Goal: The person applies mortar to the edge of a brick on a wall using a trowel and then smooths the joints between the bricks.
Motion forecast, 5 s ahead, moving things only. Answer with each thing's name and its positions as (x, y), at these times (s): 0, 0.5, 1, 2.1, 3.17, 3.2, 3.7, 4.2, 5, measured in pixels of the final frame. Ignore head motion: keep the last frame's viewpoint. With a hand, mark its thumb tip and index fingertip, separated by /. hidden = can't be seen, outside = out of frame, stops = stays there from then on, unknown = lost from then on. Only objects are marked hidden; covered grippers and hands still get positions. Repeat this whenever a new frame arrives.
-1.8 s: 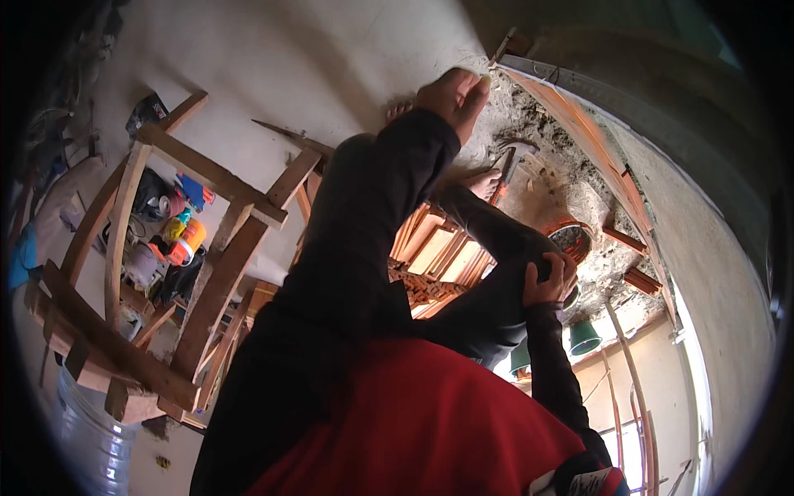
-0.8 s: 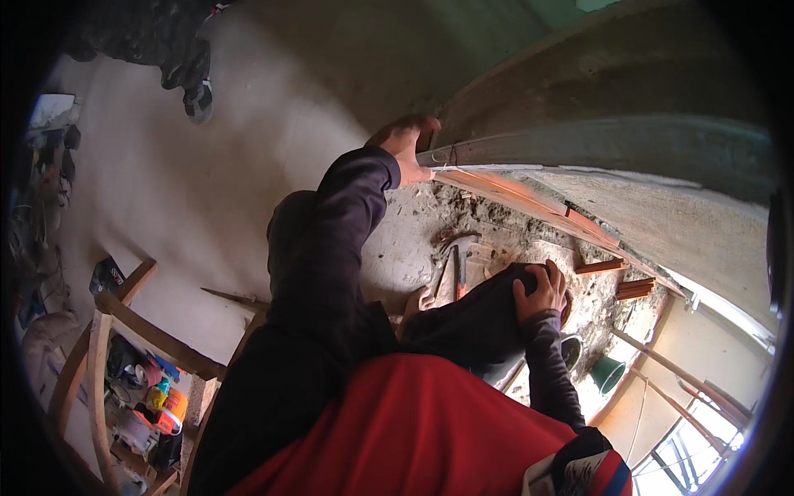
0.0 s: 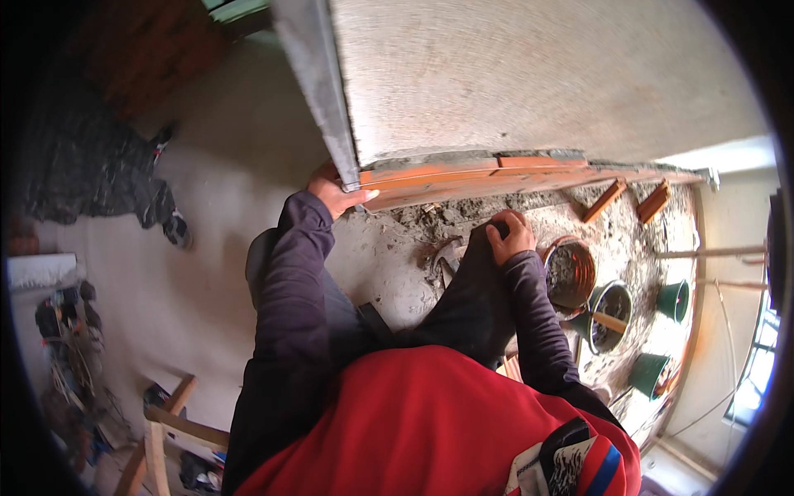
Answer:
steel trowel with wooden handle: (595, 316) (595, 316) (590, 311) (546, 369) (599, 323) (602, 323) (609, 277) (595, 261) (593, 252)
left hand: (374, 195)/(362, 168) (357, 204)/(325, 183) (363, 215)/(344, 200) (381, 211)/(375, 204) (498, 175)/(500, 153) (496, 172)/(497, 150) (495, 167)/(492, 150) (496, 171)/(493, 153) (495, 199)/(503, 164)
right hand: (491, 229)/(497, 220) (592, 291)/(599, 286) (595, 321)/(602, 313) (540, 389)/(538, 395) (566, 333)/(567, 333) (569, 323)/(568, 322) (577, 255)/(574, 253) (564, 244)/(563, 243) (566, 244)/(564, 242)

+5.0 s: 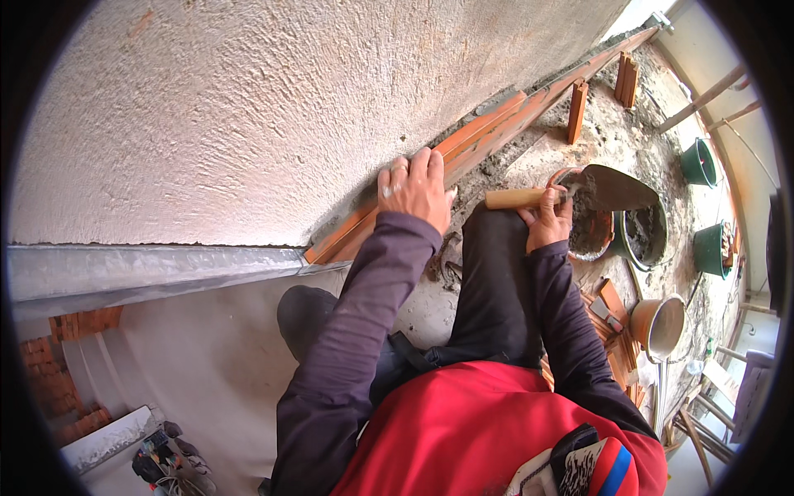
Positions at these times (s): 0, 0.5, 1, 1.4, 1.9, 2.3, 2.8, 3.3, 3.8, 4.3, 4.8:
steel trowel with wooden handle: (576, 192) (573, 192) (595, 201) (613, 221) (527, 192) (481, 186) (470, 196) (438, 219) (463, 203) (471, 186) (448, 212)
left hand: (447, 193)/(433, 155) (446, 228)/(425, 181) (431, 272)/(415, 245) (353, 286)/(344, 278) (149, 313)/(125, 297) (195, 329)/(176, 311) (236, 322)/(219, 312) (268, 308)/(260, 301) (264, 300)/(261, 294) stops
right hand: (551, 190)/(549, 187) (551, 190)/(549, 187) (576, 201)/(580, 199) (604, 241)/(601, 243) (528, 194)/(513, 206) (484, 190)/(470, 205) (474, 205)/(460, 220) (442, 226)/(434, 243) (469, 208)/(456, 223) (476, 189)/(468, 205) (454, 217)/(445, 233)

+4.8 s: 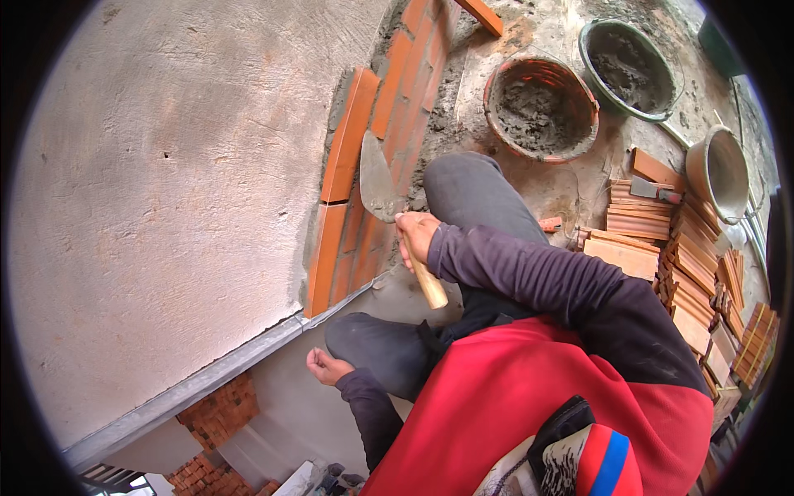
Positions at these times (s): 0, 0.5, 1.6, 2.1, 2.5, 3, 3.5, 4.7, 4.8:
steel trowel with wooden handle: (390, 213) (412, 170) (415, 174) (411, 174) (412, 175) (410, 176) (368, 184) (363, 193) (363, 193)
thin white guide string: hidden (328, 206) (328, 206) (333, 217) (330, 211) (332, 217) (333, 215) (341, 234) (341, 233)
left hand: (315, 351)/(312, 349) (331, 257)/(308, 253) (346, 316)/(312, 328) (352, 312)/(312, 325) stops
right hand: (397, 214)/(399, 232) (417, 174)/(415, 194) (419, 170)/(417, 191) (417, 170)/(418, 191) (417, 171)/(416, 192) (416, 171)/(416, 192) (337, 215)/(368, 199) (332, 227)/(353, 208) (334, 227)/(355, 209)

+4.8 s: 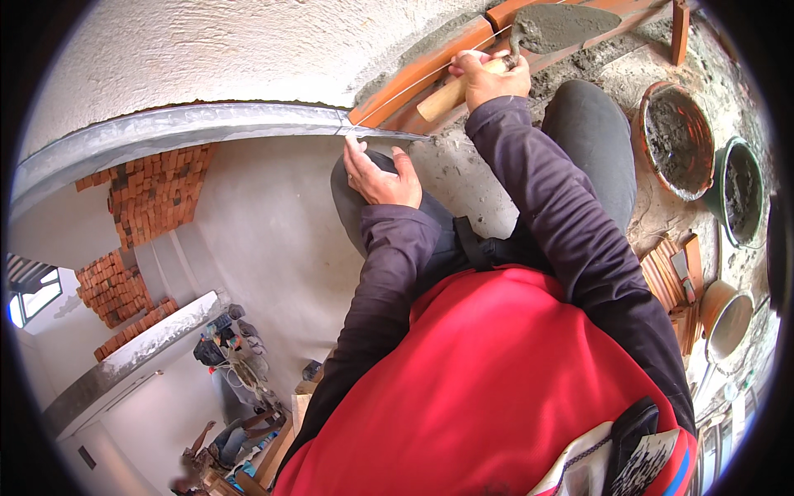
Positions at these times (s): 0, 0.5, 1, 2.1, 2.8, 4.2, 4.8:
steel trowel with wooden handle: (521, 47) (520, 52) (517, 48) (508, 51) (508, 49) (500, 48) (563, 46)
thin white guide string: (440, 67) (440, 74) (440, 67) (434, 73) (433, 71) (426, 68) (466, 33)
left hand: (397, 154)/(346, 136) (407, 148)/(342, 135) (402, 154)/(348, 136) (359, 124)/(365, 121) (353, 130)/(358, 128) (354, 133)/(353, 133) (391, 142)/(356, 131)
right hand: (460, 51)/(495, 54) (464, 58)/(495, 57) (460, 51)/(491, 52) (453, 58)/(483, 57) (451, 58)/(483, 53) (443, 52)/(463, 53) (525, 36)/(540, 48)

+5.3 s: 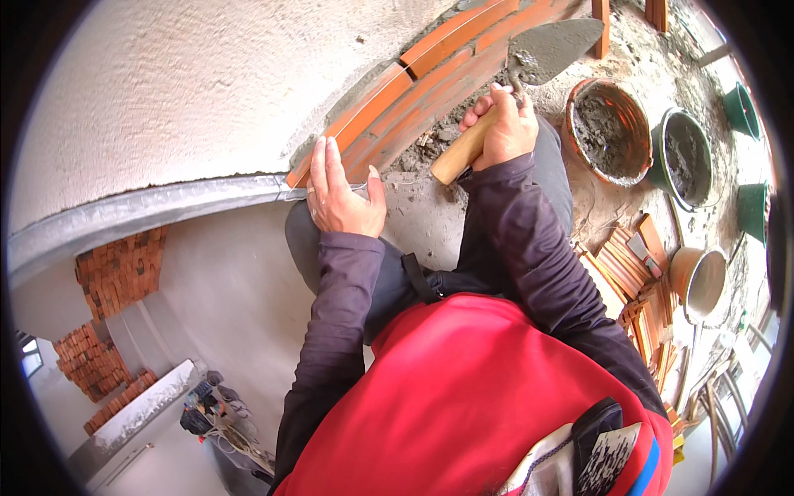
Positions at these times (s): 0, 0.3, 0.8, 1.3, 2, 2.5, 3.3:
steel trowel with wooden handle: (517, 82) (557, 96) (601, 162) (594, 158) (622, 185) (615, 172) (620, 171)
left hand: (371, 174)/(330, 138) (369, 170)/(329, 136) (357, 175)/(315, 139) (266, 162)/(225, 141) unknown
right hand: (494, 87)/(500, 92) (552, 110)/(544, 108) (591, 179)/(587, 177) (594, 176)/(581, 173) (616, 190)/(607, 193) (607, 180)/(601, 188) (622, 194)/(626, 191)

